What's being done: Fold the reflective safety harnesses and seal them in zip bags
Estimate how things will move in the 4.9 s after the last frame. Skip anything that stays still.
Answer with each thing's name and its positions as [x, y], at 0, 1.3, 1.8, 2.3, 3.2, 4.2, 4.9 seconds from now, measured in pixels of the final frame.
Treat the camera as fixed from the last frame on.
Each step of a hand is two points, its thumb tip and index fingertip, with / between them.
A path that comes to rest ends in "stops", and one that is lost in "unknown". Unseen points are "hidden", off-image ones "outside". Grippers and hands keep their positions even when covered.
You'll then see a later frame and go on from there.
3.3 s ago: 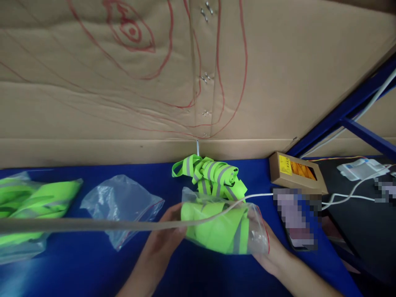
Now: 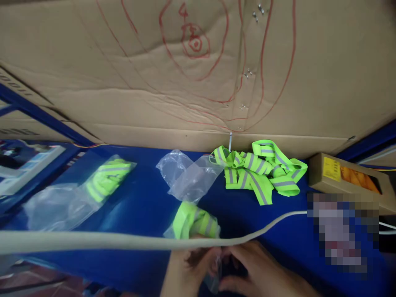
neon green reflective harness: [195, 224] [213, 229] [228, 222] [270, 165] [262, 165] stops
neon green reflective harness: [108, 179] [108, 179] [108, 179] [108, 179] [146, 193] [234, 208] [236, 203]
clear zip bag: [197, 233] [218, 230] [195, 196] [178, 171] [186, 169] stops
clear zip bag: [106, 181] [106, 181] [106, 181] [106, 181] [145, 195] [235, 213] [240, 205]
left hand: [216, 246]/[214, 251] [190, 221]/[189, 215] unknown
right hand: [221, 283]/[219, 263] [233, 241]/[232, 215] [253, 235]/[251, 226] [278, 194]/[303, 173] [239, 250]/[234, 224] [243, 229]/[253, 242] [256, 213]/[253, 214]

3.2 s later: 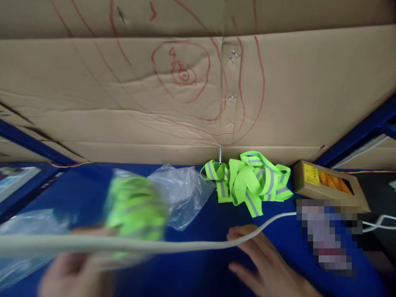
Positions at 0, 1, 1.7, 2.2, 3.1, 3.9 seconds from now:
neon green reflective harness: [136, 214] [226, 220] [227, 215] [223, 221] [248, 200] [264, 197]
clear zip bag: [134, 216] [227, 226] [231, 217] [225, 222] [191, 214] [176, 185]
left hand: [141, 239]/[134, 241] [250, 263]/[239, 250] [206, 213]/[206, 211] [203, 220]/[203, 226] [166, 202]/[161, 205] [158, 190]/[139, 182]
right hand: [234, 266]/[227, 238] [236, 242]/[247, 255] [248, 224]/[245, 225] [233, 242]/[237, 244] [274, 207]/[272, 204] [304, 195]/[306, 177]

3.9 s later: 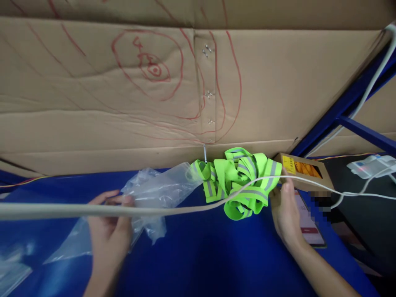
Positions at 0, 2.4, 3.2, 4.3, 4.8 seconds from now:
neon green reflective harness: [207, 177] [133, 203] [71, 217] stops
neon green reflective harness: hidden [170, 190] [121, 195] stops
neon green reflective harness: [235, 171] [193, 179] [166, 182] stops
neon green reflective harness: [249, 191] [188, 200] [153, 206] [216, 148] [236, 152]
clear zip bag: [144, 181] [79, 197] hidden [47, 211] [47, 211]
clear zip bag: [152, 216] [81, 201] hidden [49, 214] [49, 214]
clear zip bag: [133, 206] [75, 194] hidden [43, 210] [43, 210]
clear zip bag: [158, 191] [95, 181] hidden [65, 186] [65, 186]
left hand: [137, 199]/[113, 193] [98, 188]/[75, 184] unknown
right hand: [284, 184]/[284, 168] [191, 214]/[200, 178] [172, 227]/[175, 190] [220, 121]/[213, 126] unknown

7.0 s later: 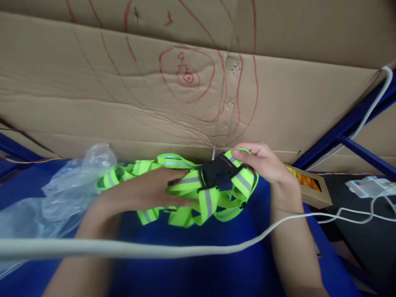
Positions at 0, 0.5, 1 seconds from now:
neon green reflective harness: [213, 188] [203, 183] [208, 185]
left hand: [192, 198]/[185, 188] [198, 177]/[199, 158] [210, 172]/[208, 151]
right hand: [231, 153]/[230, 163] [226, 141]/[222, 146] [214, 154]/[221, 162]

